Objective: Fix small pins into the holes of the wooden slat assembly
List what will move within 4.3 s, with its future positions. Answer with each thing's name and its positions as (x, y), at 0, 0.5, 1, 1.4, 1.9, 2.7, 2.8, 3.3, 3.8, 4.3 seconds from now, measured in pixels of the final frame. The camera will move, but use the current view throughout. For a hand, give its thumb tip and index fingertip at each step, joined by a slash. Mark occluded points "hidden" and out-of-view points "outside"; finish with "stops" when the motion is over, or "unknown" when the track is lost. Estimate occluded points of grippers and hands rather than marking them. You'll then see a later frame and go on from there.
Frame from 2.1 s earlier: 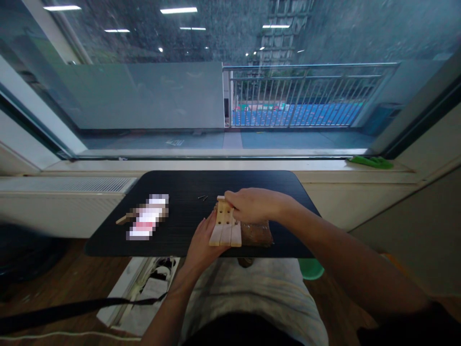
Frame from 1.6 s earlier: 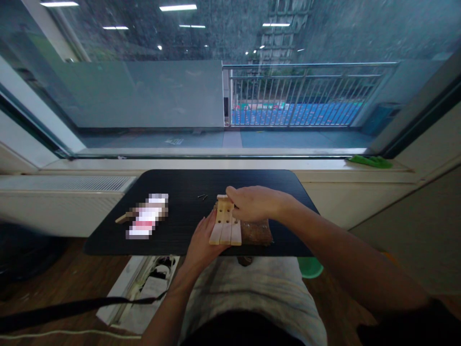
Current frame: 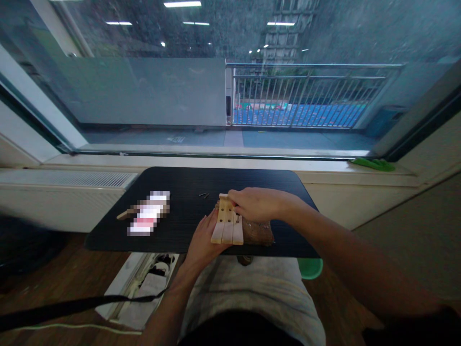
right hand: (232, 208)/(231, 207) (232, 206)/(233, 204) (237, 214)/(232, 208) (240, 211)/(235, 209) (235, 210)/(232, 213) (236, 211)/(236, 218) (235, 211)/(236, 218) (236, 211)/(232, 212) (240, 210)/(236, 216) (235, 211)/(233, 213)

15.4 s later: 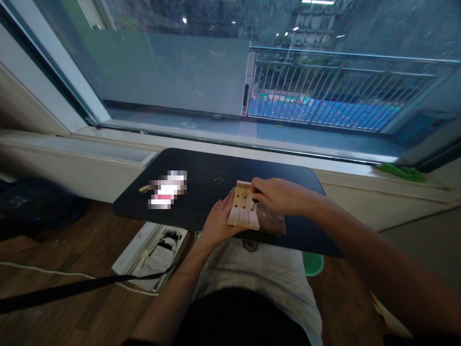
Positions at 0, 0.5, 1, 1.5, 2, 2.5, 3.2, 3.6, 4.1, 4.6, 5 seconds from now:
left hand: (248, 228)/(239, 194) (250, 226)/(241, 192) (246, 225)/(237, 192) (239, 227)/(233, 194) (239, 222)/(234, 192) stops
right hand: (252, 194)/(254, 196) (258, 196)/(258, 195) (255, 195)/(254, 194) (246, 195)/(243, 193) (245, 192)/(242, 190) (246, 194)/(242, 191) (250, 194)/(248, 193) (251, 193)/(250, 193) stops

